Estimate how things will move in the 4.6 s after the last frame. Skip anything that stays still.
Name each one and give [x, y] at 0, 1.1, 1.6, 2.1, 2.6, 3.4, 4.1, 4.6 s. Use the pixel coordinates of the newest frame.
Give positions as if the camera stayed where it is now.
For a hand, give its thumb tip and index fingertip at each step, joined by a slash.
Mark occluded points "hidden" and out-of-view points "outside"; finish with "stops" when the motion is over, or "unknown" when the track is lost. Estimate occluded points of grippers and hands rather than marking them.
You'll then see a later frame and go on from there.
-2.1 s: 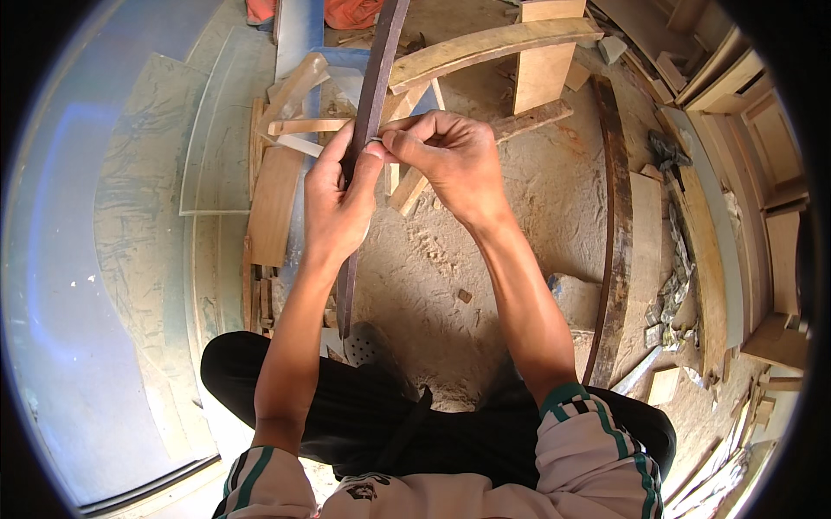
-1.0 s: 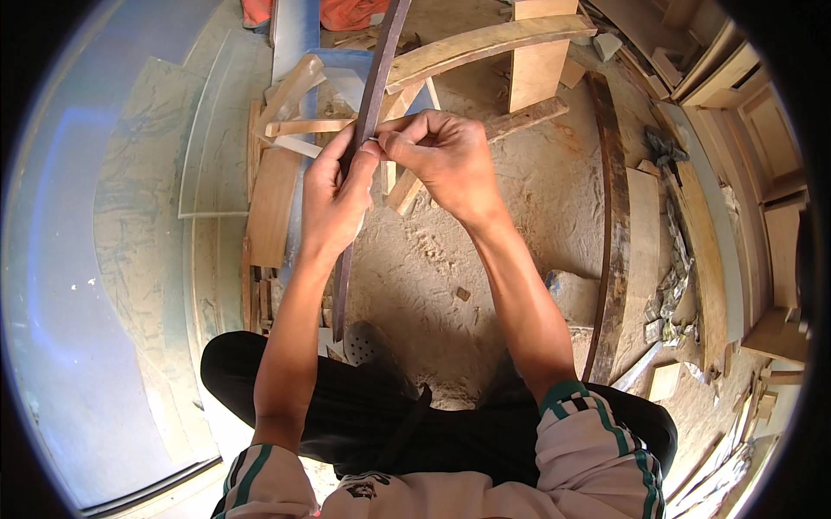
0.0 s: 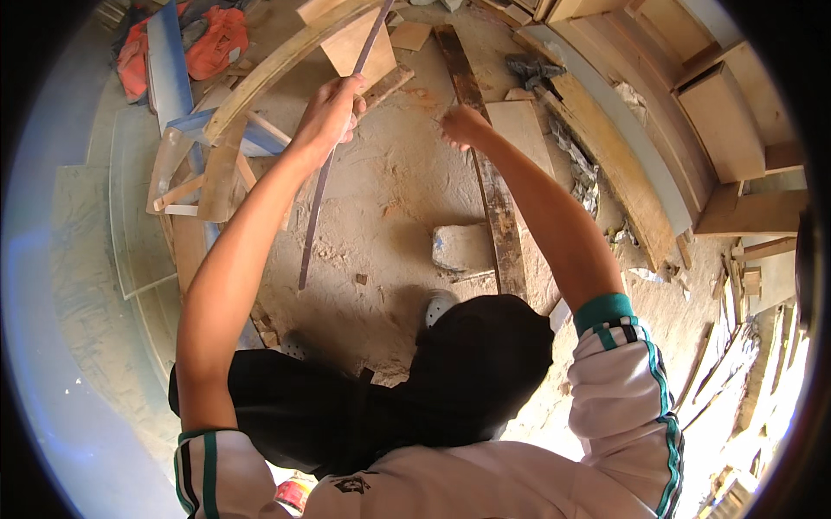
thin dark purplish wood strip: [335, 136] [522, 157] [586, 298] [547, 383] [519, 394] [504, 439] [484, 384] [513, 402]
long dark weathered plank: [488, 169] [488, 169] [488, 169] [496, 199] [490, 254] [497, 275] [500, 272] [499, 268]
small brown wood block: hidden [499, 404] [499, 404] [499, 404] [494, 396] [632, 356] stops
left hand: [362, 77]/[367, 87] [556, 121]/[546, 135] [551, 263]/[545, 241] [494, 273]/[531, 269] [486, 323]/[526, 322] [484, 354]/[518, 356] [485, 349]/[523, 356] [489, 357]/[529, 342]
right hand: [442, 128]/[442, 138] [554, 165]/[537, 167] [579, 291]/[584, 296] [527, 375]/[531, 393] [485, 401]/[501, 409] [489, 429]/[484, 439] [475, 395]/[502, 381] [497, 405]/[499, 401]

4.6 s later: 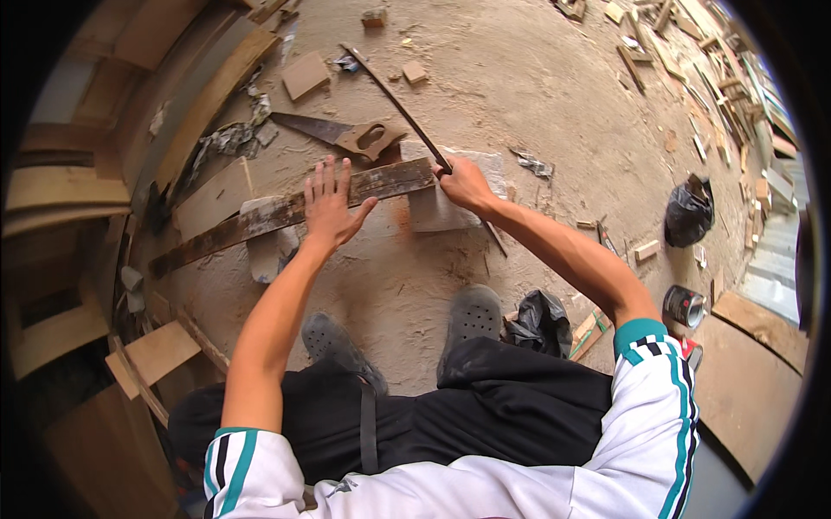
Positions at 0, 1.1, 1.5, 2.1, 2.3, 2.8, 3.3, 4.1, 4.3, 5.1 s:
thin dark purplish wood strip: [434, 152] [456, 156] [450, 166] [442, 179] [444, 181] [433, 173] [252, 168] [146, 335] [155, 357] [230, 471]
long dark weathered plank: [288, 210] [288, 209] [291, 210] [233, 231] stops
left hand: [375, 200]/[346, 159] [392, 201]/[360, 169] [392, 202]/[345, 168] [350, 196]/[327, 185] [351, 197]/[329, 187] [333, 189]/[287, 161] [226, 170]/[235, 153] [139, 344]/[141, 321] [151, 363]/[148, 342] [237, 472]/[232, 467]
right hand: [438, 173]/[438, 170] [463, 176]/[470, 151] [460, 178]/[463, 173] [454, 186]/[454, 172] [457, 186]/[459, 175] [450, 176]/[451, 166] [271, 192]/[261, 165] [153, 356]/[160, 339] [160, 371]/[167, 355] [255, 367]/[265, 363]

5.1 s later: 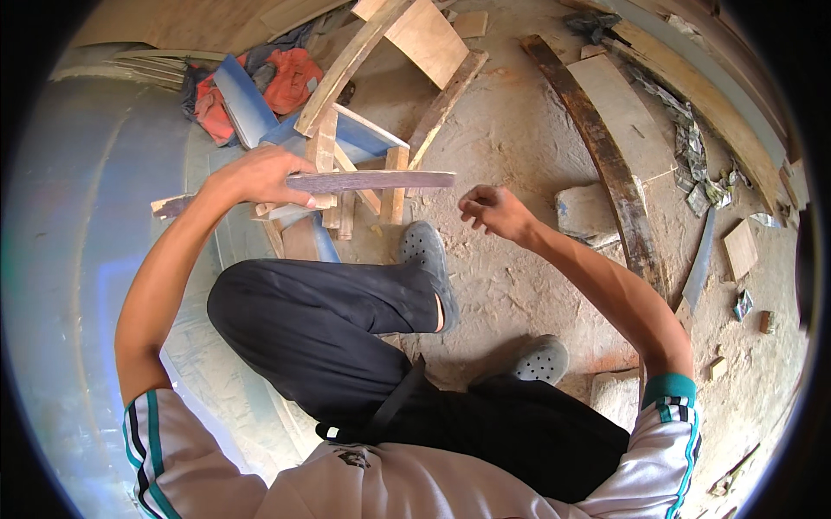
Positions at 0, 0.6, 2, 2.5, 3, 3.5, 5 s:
thin dark purplish wood strip: [305, 183] [288, 155] [291, 139] [435, 104] [762, 232] [760, 301] [645, 411]
long dark weathered plank: [610, 162] [610, 162] [610, 162] [610, 162] [610, 162] [610, 162] [622, 218]
left hand: [310, 197]/[311, 181] [322, 160]/[316, 148] [323, 147]/[319, 138] [444, 98]/[437, 93] [743, 196]/[741, 198] [744, 280]/[737, 272] [628, 309]/[659, 296]
right hand: [461, 203]/[463, 208] [477, 221]/[478, 223] [483, 230]/[485, 229] [586, 141]/[595, 142] [760, 226]/[749, 198] [762, 283]/[743, 267] [629, 408]/[633, 411]

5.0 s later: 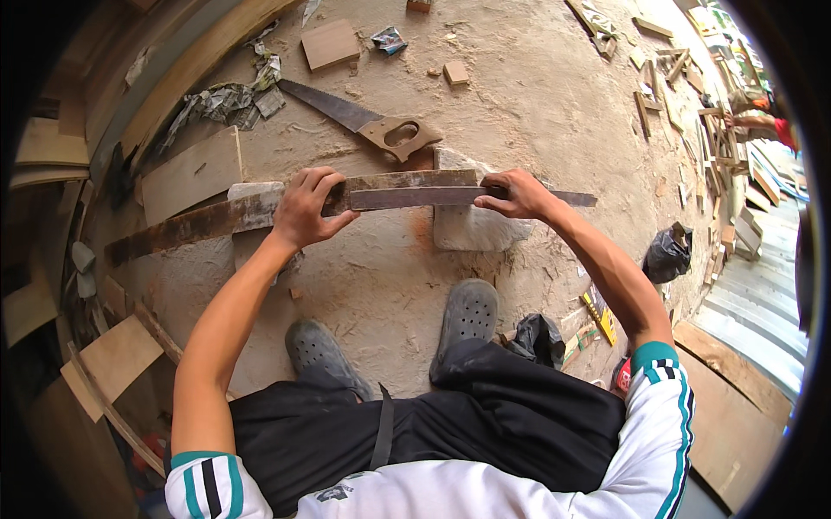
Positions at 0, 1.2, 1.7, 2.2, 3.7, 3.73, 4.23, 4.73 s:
thin dark purplish wood strip: [474, 196] [489, 175] [474, 186] [471, 193] [453, 119] stops
long dark weathered plank: [270, 209] [289, 213] [276, 213] [269, 211] [253, 216] [258, 215] stops
left hand: [356, 215]/[343, 177] [349, 211]/[346, 181] [348, 201]/[347, 181] [355, 195]/[353, 177] [378, 196]/[356, 145] [380, 196]/[361, 149] [374, 192]/[356, 163] [375, 199]/[357, 166]
right hand: [478, 204]/[487, 192] [479, 209]/[478, 198] [483, 206]/[484, 190] [484, 203]/[486, 188] [216, 160]/[217, 159] [225, 156]/[225, 156] [258, 154]/[253, 152] [248, 146]/[246, 144]

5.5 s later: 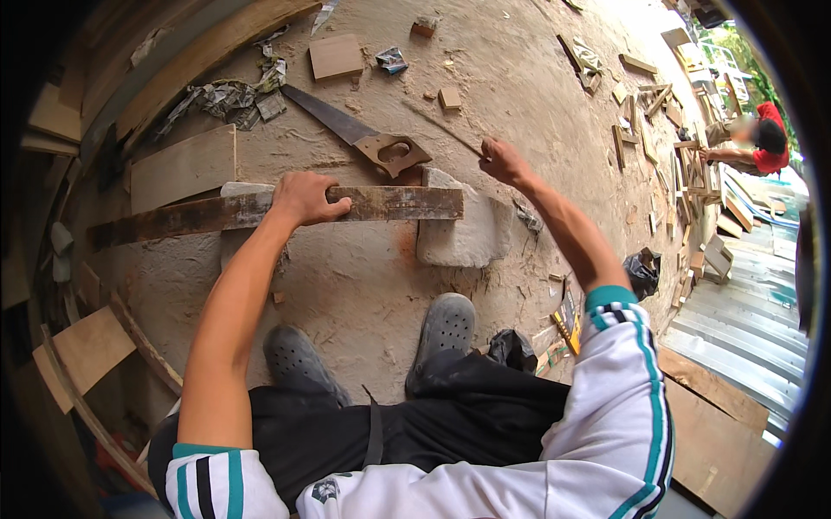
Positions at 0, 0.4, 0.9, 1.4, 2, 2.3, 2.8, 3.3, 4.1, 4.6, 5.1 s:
thin dark purplish wood strip: [478, 152] [491, 209] [475, 210] [472, 204] [465, 201] [466, 201] [468, 210] stops
long dark weathered plank: [266, 209] [262, 211] [273, 211] [281, 208] [282, 211] [281, 211] [279, 206] [284, 207] [286, 206] [295, 207] [293, 205]
right hand: [482, 155]/[486, 152] [494, 216]/[504, 209] [467, 229]/[482, 211] [453, 225]/[464, 198] [456, 220]/[463, 207] [462, 219]/[471, 199] [472, 225]/[468, 198] [462, 226]/[462, 202] stops

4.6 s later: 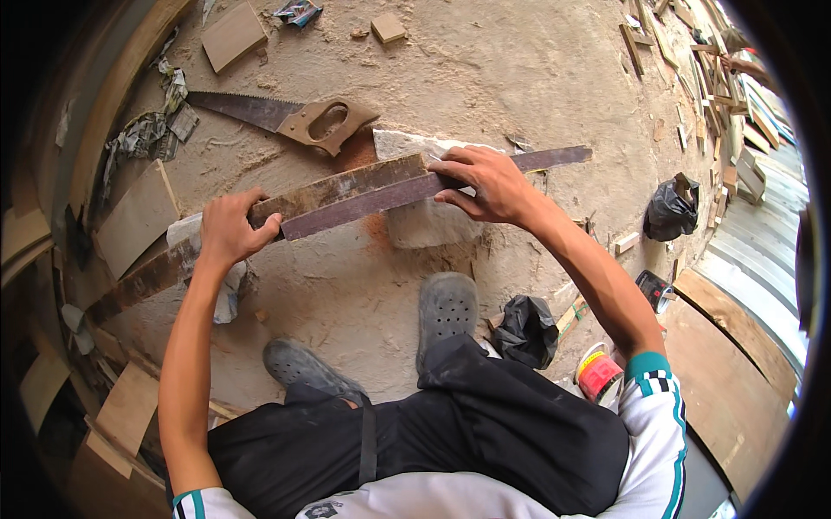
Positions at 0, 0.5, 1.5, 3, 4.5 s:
thin dark purplish wood strip: [439, 180] [437, 183] [433, 182] [324, 246] [344, 227]
long dark weathered plank: [236, 230] [235, 227] [220, 235] [218, 225] [215, 231]
left hand: [276, 218]/[262, 203] [277, 219]/[264, 203] [277, 217]/[267, 195] [288, 203]/[260, 178] [290, 205]/[257, 186]
right hand: [439, 197]/[435, 167] [440, 199]/[437, 169] [443, 195]/[442, 165] [313, 250]/[325, 237] [333, 237]/[348, 226]

